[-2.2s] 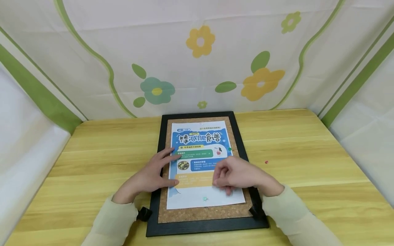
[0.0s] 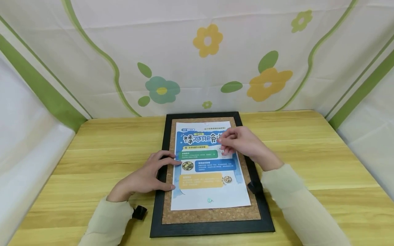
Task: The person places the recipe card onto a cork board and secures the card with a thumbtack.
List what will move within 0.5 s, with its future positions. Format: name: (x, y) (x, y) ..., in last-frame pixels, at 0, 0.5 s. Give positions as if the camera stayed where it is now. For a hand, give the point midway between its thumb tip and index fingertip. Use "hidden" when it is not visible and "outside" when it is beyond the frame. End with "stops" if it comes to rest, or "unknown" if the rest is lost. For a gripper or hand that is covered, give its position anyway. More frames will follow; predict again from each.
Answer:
pink thumbtack: (218, 141) (191, 144)
right hand: (219, 143) (190, 144)

